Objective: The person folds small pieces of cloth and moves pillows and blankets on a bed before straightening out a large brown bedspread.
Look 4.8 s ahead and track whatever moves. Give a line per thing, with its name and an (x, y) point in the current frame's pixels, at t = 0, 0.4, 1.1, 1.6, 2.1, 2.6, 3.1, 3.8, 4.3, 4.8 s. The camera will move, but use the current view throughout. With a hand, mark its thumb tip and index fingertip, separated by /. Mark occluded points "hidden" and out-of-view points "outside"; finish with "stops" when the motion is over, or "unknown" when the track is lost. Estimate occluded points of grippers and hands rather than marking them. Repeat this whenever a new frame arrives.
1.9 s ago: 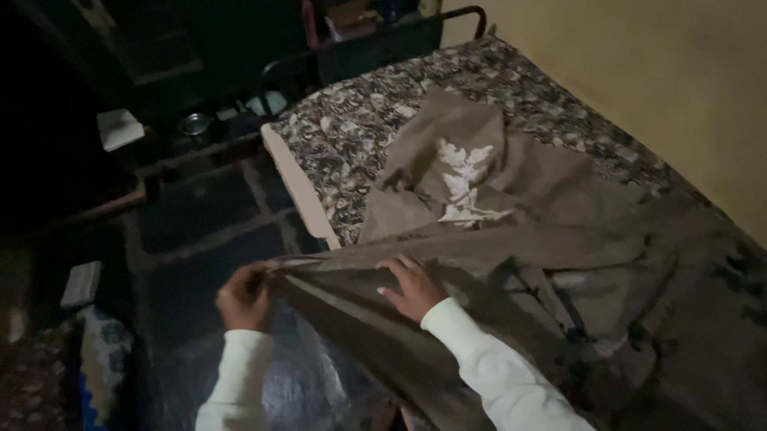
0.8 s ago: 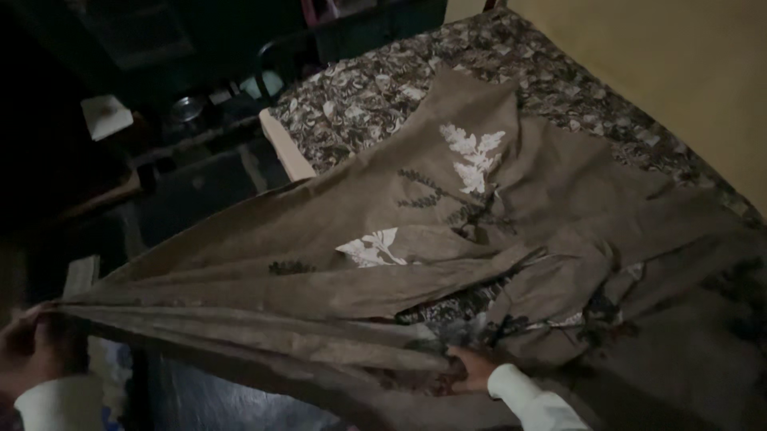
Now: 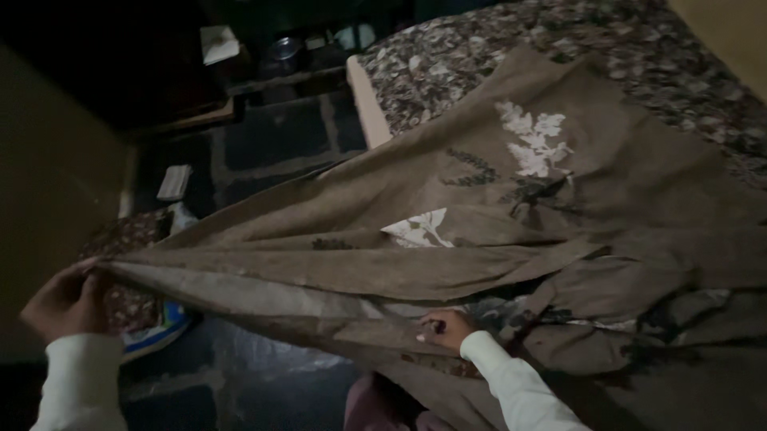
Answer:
brown leaf-print bedspread: (509, 245) (508, 239) (496, 249) (497, 263) (456, 224) (455, 209) (462, 210) (464, 215) (464, 212) (458, 214)
left hand: (99, 275)/(98, 268) (101, 266)/(100, 256) (102, 263)/(101, 251) (140, 225)/(139, 219) (192, 142)/(187, 124) (235, 126)/(231, 102) (241, 118)/(238, 93) (260, 134)/(253, 108) (256, 132)/(251, 110) (240, 127)/(241, 114)
right hand: (422, 338)/(424, 326) (402, 326)/(405, 320) (426, 295)/(425, 285) (493, 191)/(489, 184) (582, 105)/(579, 92) (665, 102)/(663, 88) (657, 128)/(671, 131) (650, 130)/(664, 125) (658, 131)/(670, 128) (649, 129)/(662, 126)

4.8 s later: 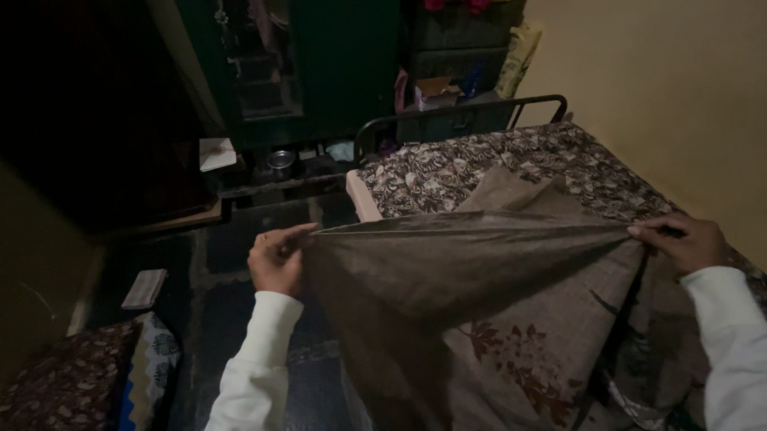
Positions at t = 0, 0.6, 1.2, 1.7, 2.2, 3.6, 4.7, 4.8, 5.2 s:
brown leaf-print bedspread: (503, 311) (513, 316) (525, 333) (524, 341) (519, 338) (514, 335) (543, 345) (549, 346) (613, 334)
left hand: (305, 240)/(309, 228) (276, 249)/(281, 230) (260, 260)/(266, 241) (248, 267)/(250, 253) (241, 276)/(250, 266) (250, 272)/(252, 261) (239, 255)/(249, 269) (249, 251)/(260, 274) (489, 307)/(480, 280)
right hand: (636, 233)/(644, 230) (599, 282)/(593, 254) (567, 320)/(563, 317) (562, 367)/(564, 356) (582, 349)/(576, 338) (601, 285)/(595, 280) (587, 302)/(581, 296) (573, 299)/(567, 291) (522, 313)/(524, 310)

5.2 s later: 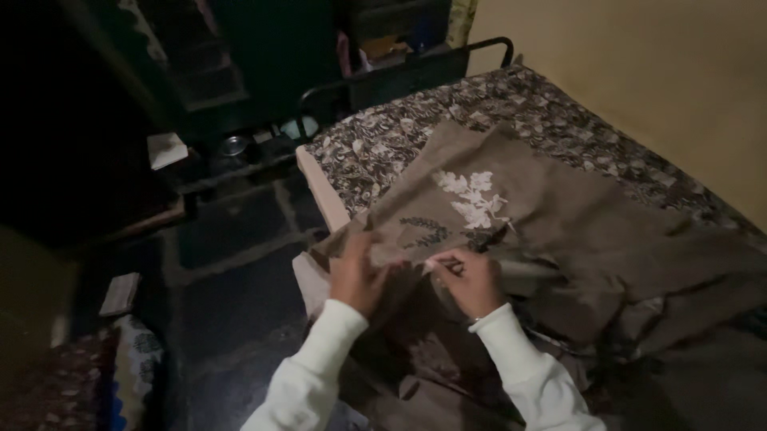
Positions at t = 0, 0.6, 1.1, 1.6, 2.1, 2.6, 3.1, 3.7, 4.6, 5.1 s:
brown leaf-print bedspread: (515, 269) (535, 277) (530, 298) (521, 297) (515, 287) (513, 279) (513, 276) (511, 276) (508, 267) (507, 271)
left hand: (392, 262)/(378, 236) (397, 275)/(390, 268) (340, 318)/(333, 320) (311, 334)/(305, 337) (299, 342)/(296, 345) (303, 340)/(300, 340) (302, 337)/(303, 338) (307, 337)/(305, 337) (310, 333)/(307, 333) (315, 334)/(314, 335)
right hand: (431, 263)/(435, 259) (501, 290)/(504, 283) (474, 365)/(485, 358) (492, 359)/(479, 344) (479, 358)/(476, 345) (513, 310)/(514, 307) (482, 306)/(480, 299) (495, 305)/(486, 298) (499, 295)/(489, 288) (490, 322)/(488, 316)

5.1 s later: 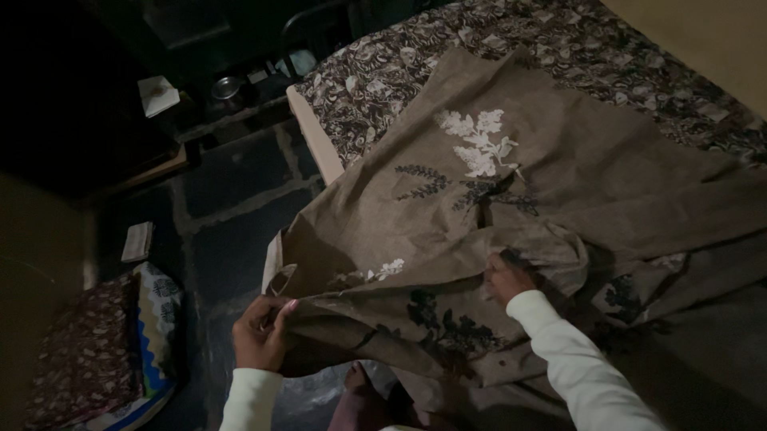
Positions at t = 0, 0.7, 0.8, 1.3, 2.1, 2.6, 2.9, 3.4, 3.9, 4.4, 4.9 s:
brown leaf-print bedspread: (509, 233) (521, 242) (521, 241) (525, 243) (543, 249) (569, 256) (598, 271) (598, 288) (598, 284) (578, 272) (571, 253)
left hand: (290, 303)/(291, 304) (283, 288)/(281, 286) (283, 289)/(280, 286) (280, 262)/(273, 261) (315, 113)/(316, 99) (404, 156)/(386, 154) (572, 238)/(567, 204) (548, 228)/(553, 219) (472, 231)/(485, 214) (384, 207)/(393, 192) (401, 216)/(411, 204)
right hand: (490, 284)/(489, 277) (546, 270)/(543, 261) (547, 268)/(546, 262) (554, 232)/(548, 229) (661, 199)/(657, 186) (614, 214)/(620, 209) (569, 213)/(578, 210) (585, 235)/(586, 225) (617, 265)/(637, 255) (575, 235)/(575, 236) (502, 266)/(511, 257)

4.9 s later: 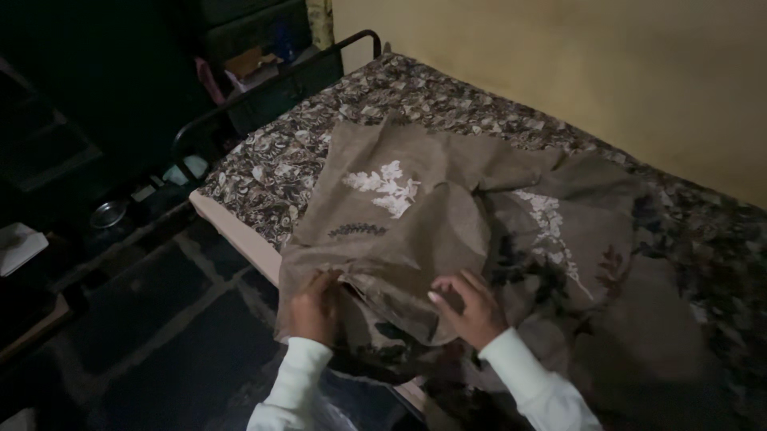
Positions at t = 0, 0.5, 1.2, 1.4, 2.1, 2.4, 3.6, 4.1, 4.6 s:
brown leaf-print bedspread: (479, 263) (479, 269) (474, 278) (483, 276) (491, 270) (496, 273) (495, 288) (450, 302) (239, 360)
left hand: (333, 285)/(338, 271) (336, 291)/(346, 272) (352, 292)/(359, 274) (356, 288)/(360, 274) (361, 300)/(372, 280) (356, 297)/(363, 276) (381, 301)/(392, 286) (305, 326)/(311, 310) outside
right hand: (433, 295)/(438, 284) (416, 337)/(429, 312) (488, 274)/(482, 270) (459, 304)/(454, 298) (450, 326)/(439, 306) (476, 326)/(472, 322) (566, 318)/(580, 311) (418, 385)/(430, 316) outside/(14, 399)

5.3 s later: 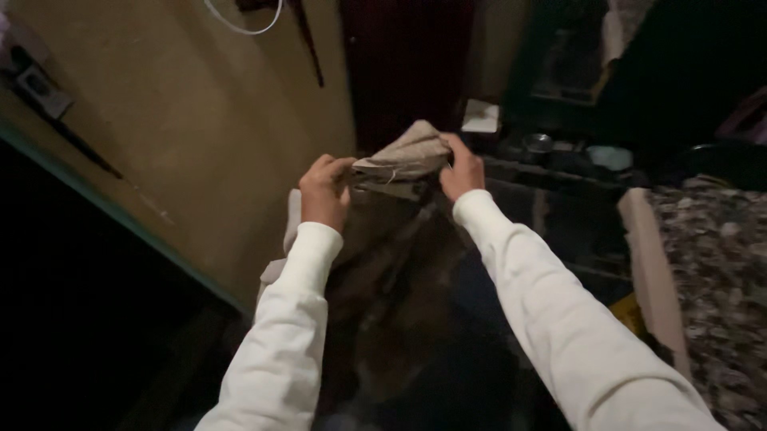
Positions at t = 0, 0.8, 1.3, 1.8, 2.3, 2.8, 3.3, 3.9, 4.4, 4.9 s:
brown leaf-print bedspread: (389, 227) (443, 287) (445, 309) (448, 332) (424, 324) (443, 278) (455, 320) (410, 306) (414, 317) (418, 325)
left hand: (346, 174)/(350, 160) (317, 172)/(310, 171) unknown
right hand: (448, 165)/(441, 134) (698, 166)/(689, 170) unknown

